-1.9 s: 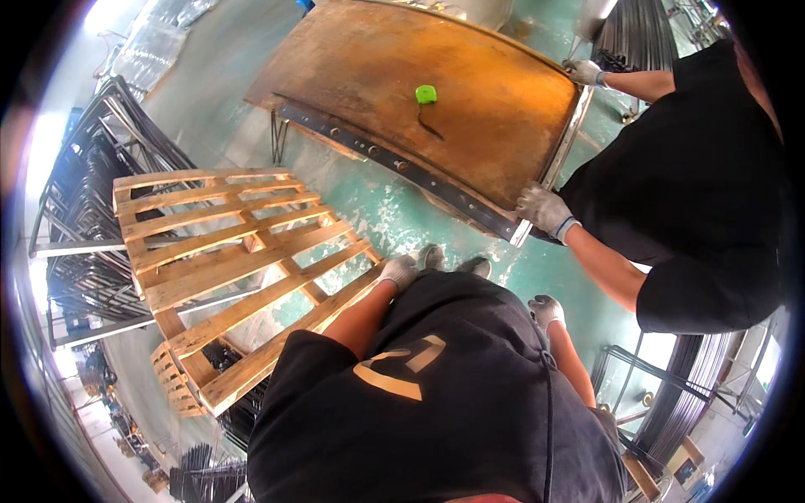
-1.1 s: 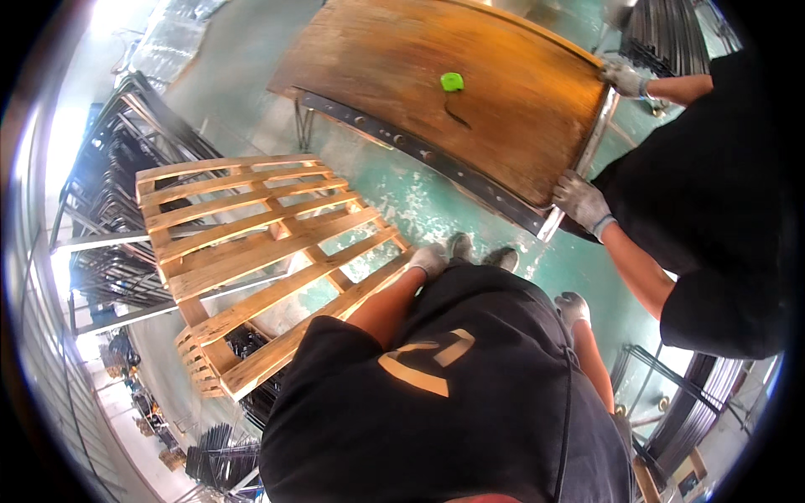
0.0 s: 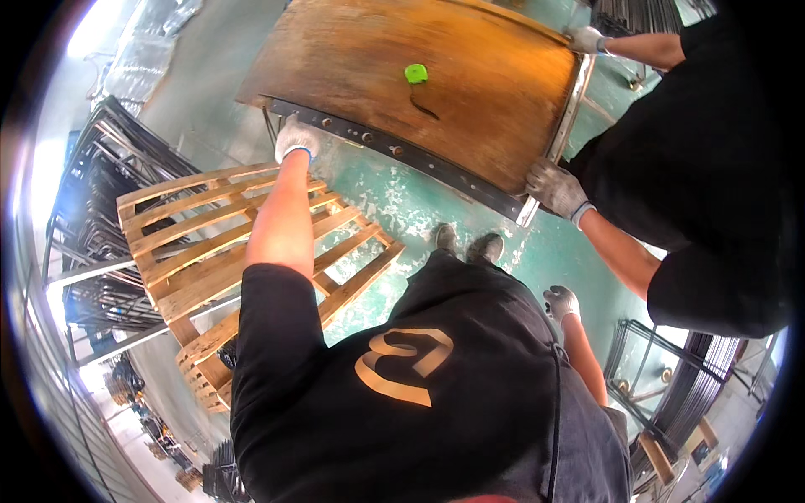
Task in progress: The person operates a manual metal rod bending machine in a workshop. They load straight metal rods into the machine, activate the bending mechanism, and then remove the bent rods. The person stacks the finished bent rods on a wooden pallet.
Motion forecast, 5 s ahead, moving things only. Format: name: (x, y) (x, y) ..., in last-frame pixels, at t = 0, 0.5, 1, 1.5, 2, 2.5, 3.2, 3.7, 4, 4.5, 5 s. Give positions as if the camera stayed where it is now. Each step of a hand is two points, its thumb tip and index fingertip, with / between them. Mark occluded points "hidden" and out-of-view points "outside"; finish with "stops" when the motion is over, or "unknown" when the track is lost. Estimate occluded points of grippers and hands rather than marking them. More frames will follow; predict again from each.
left hand: (310, 126)/(299, 119) (331, 163)/(325, 155) (398, 248)/(393, 239) (412, 250)/(407, 245) (415, 257)/(411, 248) (415, 257)/(410, 248) (415, 256)/(411, 246) (418, 255)/(414, 245) stops
right hand: (545, 293)/(549, 289) (543, 291)/(548, 286) (542, 286)/(547, 281) (542, 281)/(547, 276) (542, 285)/(547, 280) (540, 282)/(546, 277) (541, 282)/(546, 276) (542, 281)/(547, 276) (541, 282)/(548, 277) (540, 281)/(545, 276) (540, 277)/(545, 271)

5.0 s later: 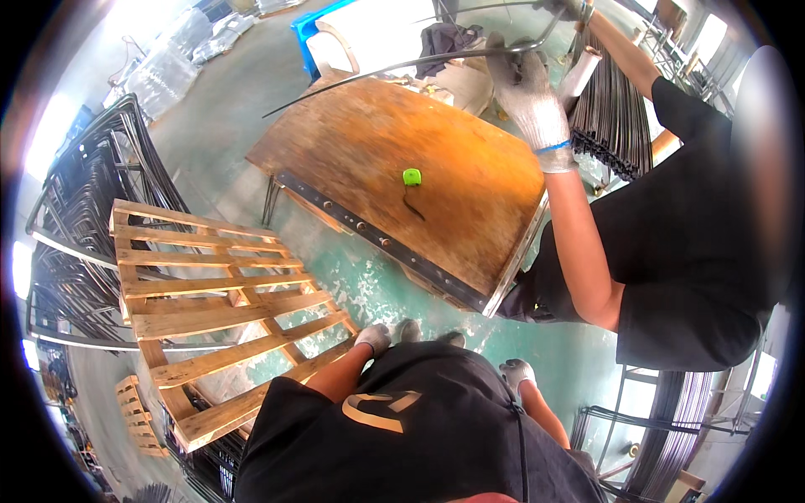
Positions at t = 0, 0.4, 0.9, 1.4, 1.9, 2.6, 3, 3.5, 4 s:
U-shaped bent black metal rod: (552, 25) (552, 25) (552, 25) (506, 197) (504, 96) (551, 59) (531, 181) (567, 253) (580, 296)
left hand: (388, 339)/(387, 335) (389, 338)/(388, 336) (388, 338)/(388, 336) (363, 230)/(370, 222) (224, 131)/(268, 109) (290, 139)/(317, 129) (359, 224)/(371, 223) (375, 267)/(380, 265) (247, 201)/(262, 188)
right hand: (501, 367)/(505, 362) (502, 367)/(506, 363) (502, 367)/(507, 361) (425, 328)/(421, 262) (401, 170)/(347, 175) (456, 105)/(386, 86) (416, 228)/(395, 225) (438, 285)/(435, 293) (491, 271)/(484, 280)

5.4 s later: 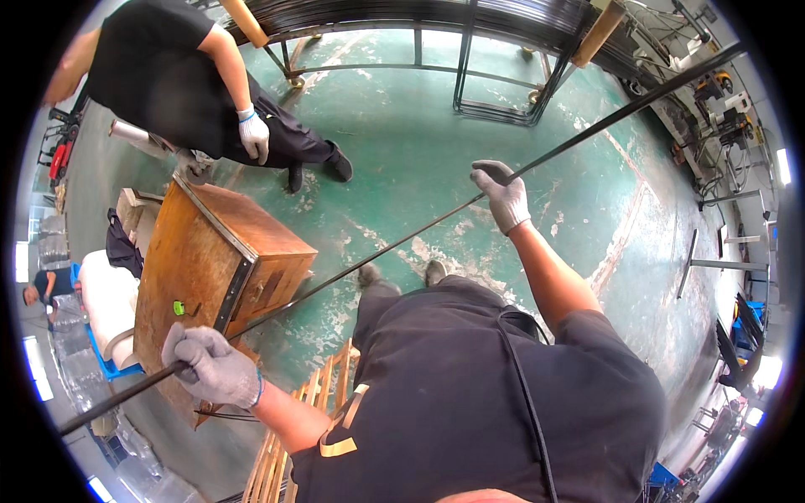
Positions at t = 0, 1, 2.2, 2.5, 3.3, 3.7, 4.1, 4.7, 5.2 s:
U-shaped bent black metal rod: (390, 246) (437, 140) (468, 79) (463, 72) (475, 74) (472, 85) (475, 109) (479, 110) (482, 108)
U-shaped bent black metal rod: hidden hidden hidden hidden (502, 32) (499, 24) (497, 8) outside outside
left hand: (177, 338)/(177, 323) (321, 152)/(331, 156) (419, 117)/(418, 129) (428, 110)/(430, 111) (458, 125)/(456, 128) (464, 148)/(459, 149) (447, 188)/(447, 189) (441, 181)/(441, 185) (452, 175)/(452, 179)
right hand: (482, 169)/(478, 162) (509, 88)/(501, 96) (474, 20)/(475, 19) (473, 22)/(482, 20) (479, 32)/(478, 31) (468, 34)/(467, 35) (445, 30)/(444, 31) (436, 20)/(421, 8) (453, 42)/(445, 31)

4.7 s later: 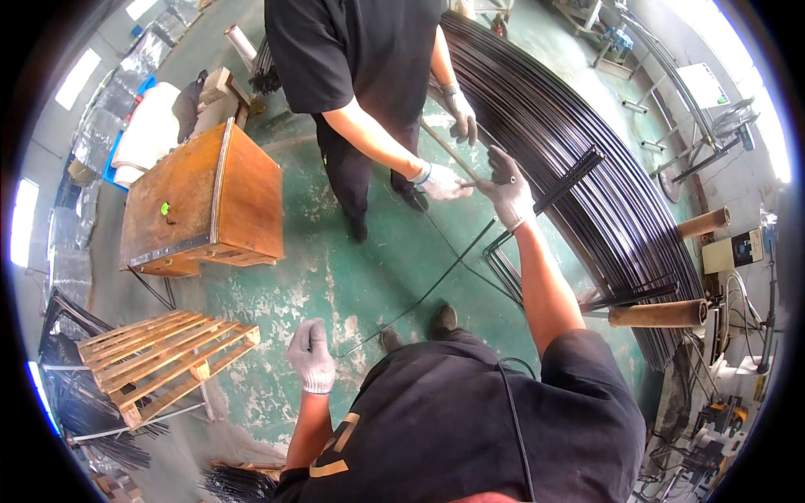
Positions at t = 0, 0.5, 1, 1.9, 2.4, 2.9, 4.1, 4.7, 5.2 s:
U-shaped bent black metal rod: (421, 299) (416, 303) (336, 338) (287, 485) outside outside hidden outside hidden
left hand: (315, 326)/(317, 326) (319, 332)/(321, 332) (228, 399)/(230, 394) outside outside outside outside outside outside
right hand: (479, 180)/(485, 154) (480, 214)/(492, 194) (450, 210)/(449, 185) (224, 376)/(219, 371) (237, 460)/(243, 453) outside unknown

